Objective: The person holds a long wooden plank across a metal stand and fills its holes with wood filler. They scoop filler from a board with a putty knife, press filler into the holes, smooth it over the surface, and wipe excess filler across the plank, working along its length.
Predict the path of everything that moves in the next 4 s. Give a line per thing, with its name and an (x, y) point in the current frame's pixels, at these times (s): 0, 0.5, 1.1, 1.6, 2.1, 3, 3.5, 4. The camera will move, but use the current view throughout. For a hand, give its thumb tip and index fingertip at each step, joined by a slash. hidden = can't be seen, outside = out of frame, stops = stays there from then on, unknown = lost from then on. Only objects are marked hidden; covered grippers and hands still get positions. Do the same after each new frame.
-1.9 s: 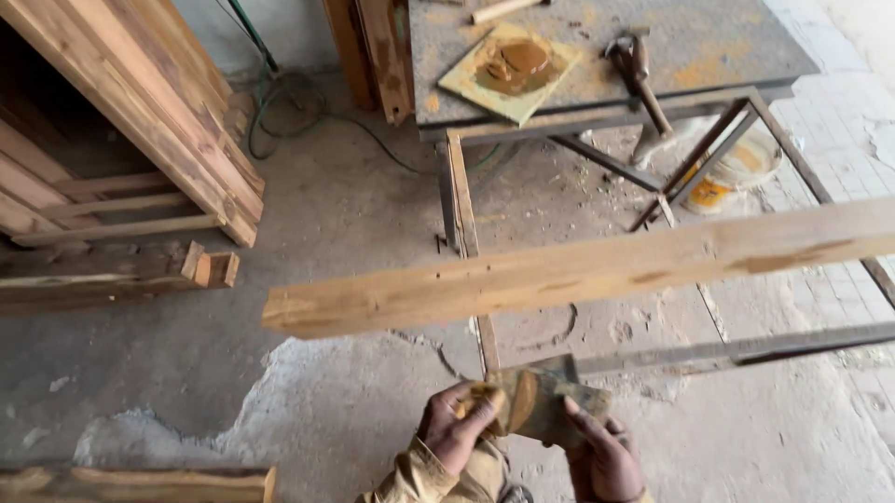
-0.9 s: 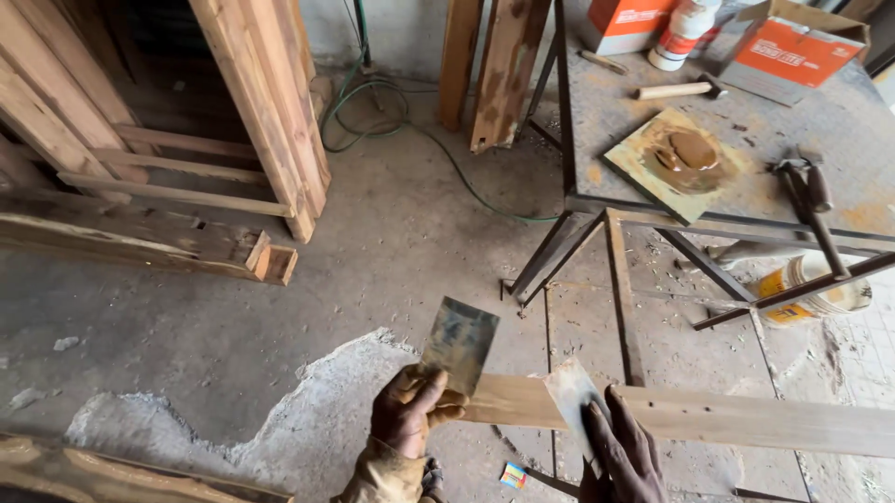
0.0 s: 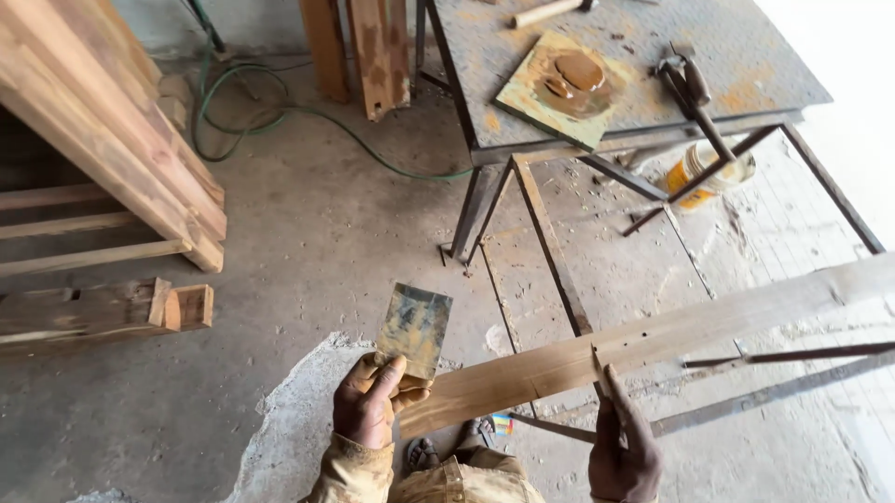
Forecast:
light filler-stained metal scraper blade: (413, 333) (431, 346) (453, 351) (425, 355) (429, 352) (434, 351) (433, 359) (498, 391)
dark metal scraper blade: (601, 374) (572, 415) (561, 460) (654, 381) (627, 447) (572, 401) (629, 415) (640, 413)
left hand: (396, 363)/(401, 362) (414, 372)/(418, 371) (432, 380)/(437, 375) (408, 384)/(414, 379) (412, 380)/(417, 377) (418, 380)/(418, 376) (418, 389)/(418, 382) (467, 404)/(473, 388)
right hand: (606, 404)/(614, 373) (567, 443)/(564, 410) (563, 485)/(548, 436) (667, 386)/(670, 375) (625, 450)/(624, 436) (577, 396)/(570, 384) (645, 411)/(639, 393) (658, 430)/(659, 406)

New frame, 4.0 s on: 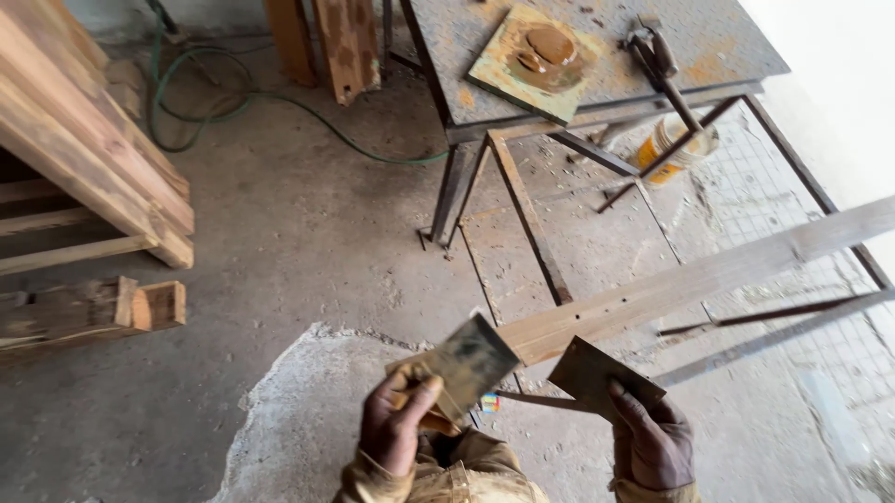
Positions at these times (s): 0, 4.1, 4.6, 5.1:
light filler-stained metal scraper blade: (466, 366) (369, 318) stops
dark metal scraper blade: (603, 380) (694, 198) (627, 332) (615, 333)
left hand: (435, 380)/(441, 364) (360, 344)/(349, 340) stops
right hand: (620, 394)/(621, 372) (718, 205)/(708, 190) (639, 351)/(624, 321) (623, 350)/(596, 325)

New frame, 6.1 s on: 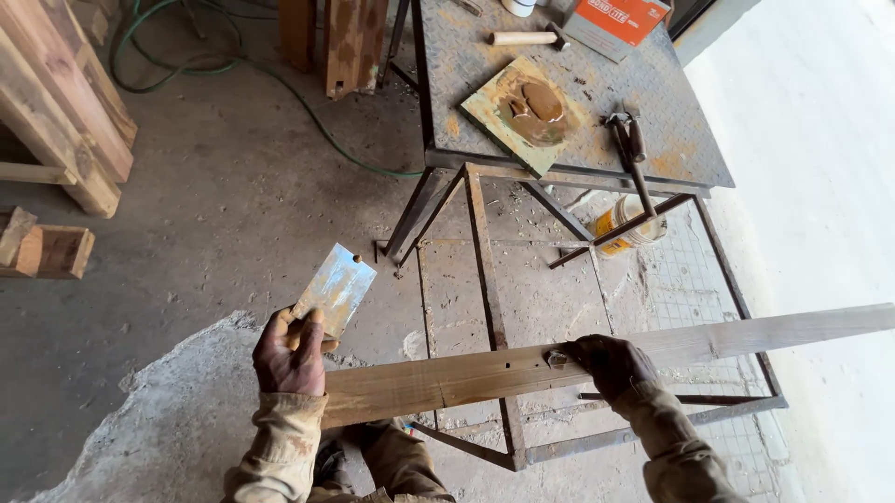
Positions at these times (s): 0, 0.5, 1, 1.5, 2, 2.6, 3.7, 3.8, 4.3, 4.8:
dark metal scraper blade: (573, 356) (574, 361) (572, 368) (569, 367) (573, 363) (557, 367) (547, 371) (546, 371) (575, 366) (545, 379)
right hand: (575, 353)/(569, 349) (586, 370)/(565, 352) (582, 387)/(560, 360) (589, 377)/(551, 359) (580, 367)/(570, 360) (562, 369)/(543, 359) (572, 384)/(529, 365) (571, 381)/(529, 365) (574, 373)/(557, 356) (549, 387)/(534, 381)

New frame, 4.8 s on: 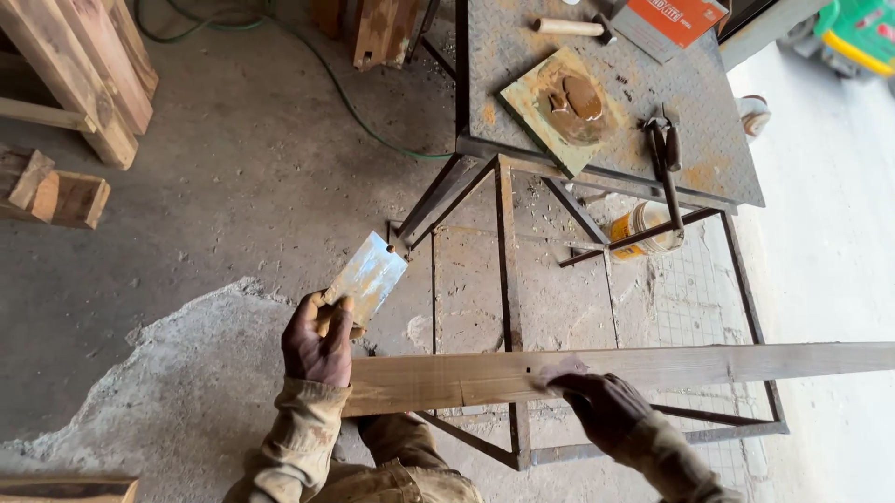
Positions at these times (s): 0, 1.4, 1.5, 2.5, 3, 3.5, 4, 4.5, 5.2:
dark metal scraper blade: (562, 383) (568, 362) (563, 363) (533, 382) (534, 377) (547, 388) (533, 366) (549, 373) (539, 376)
right hand: (567, 391)/(551, 383) (577, 366)/(563, 356) (574, 363)/(556, 359) (545, 406)/(531, 376) (542, 387)/(525, 374) (563, 398)/(536, 383) (528, 371)/(521, 360) (555, 378)/(537, 363) (556, 398)/(534, 372)

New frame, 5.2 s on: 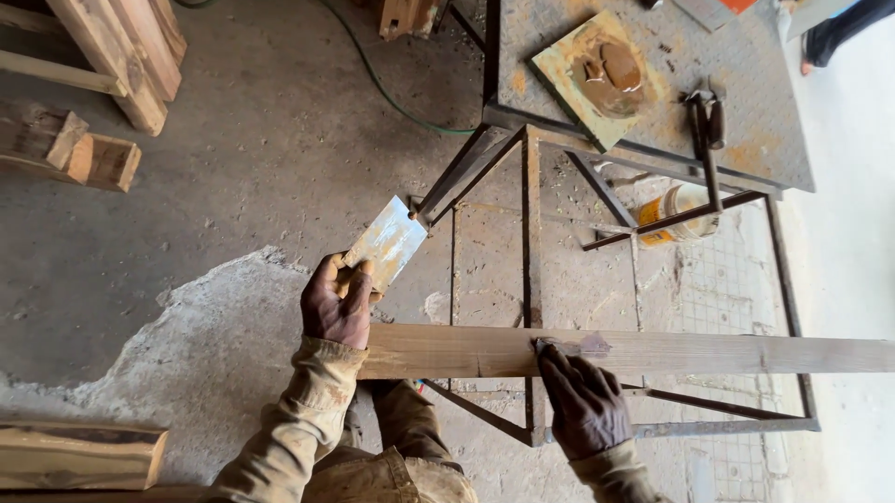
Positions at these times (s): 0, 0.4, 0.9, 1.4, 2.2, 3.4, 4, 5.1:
dark metal scraper blade: (550, 356) (555, 356) (584, 358) (546, 354) (550, 360) (550, 361) (565, 351) (591, 353)
right hand: (565, 379)/(545, 351) (576, 379)/(544, 352) (585, 359)/(571, 347) (552, 357)/(533, 348) (571, 382)/(545, 352) (577, 374)/(535, 358) (571, 353)/(560, 345) (603, 372)/(588, 345)

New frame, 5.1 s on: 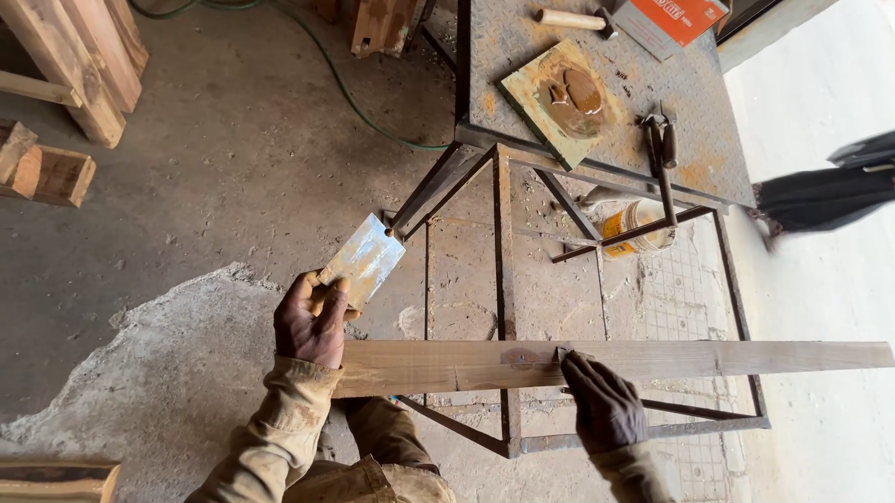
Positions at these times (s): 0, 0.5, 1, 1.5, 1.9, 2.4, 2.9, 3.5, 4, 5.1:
dark metal scraper blade: (571, 363) (597, 366) (555, 367) (562, 373) (518, 370) (589, 365) (538, 386) (450, 388) (446, 404) (458, 368)
left hand: (343, 281)/(341, 279) (334, 282)/(332, 283) (334, 282)/(331, 281) (335, 279)/(328, 281) (335, 278)/(331, 277) (334, 278)/(330, 279) (348, 275)/(340, 274) (352, 267)/(347, 264) (355, 270)/(352, 265) (352, 263)/(345, 261)
right hand: (582, 381)/(567, 355) (594, 364)/(585, 355) (567, 373)/(542, 361) (564, 373)/(552, 358) (519, 380)/(494, 370) (594, 375)/(587, 355) (539, 401)/(530, 373) (453, 415)/(451, 380) (452, 424)/(445, 397) (465, 384)/(453, 363)

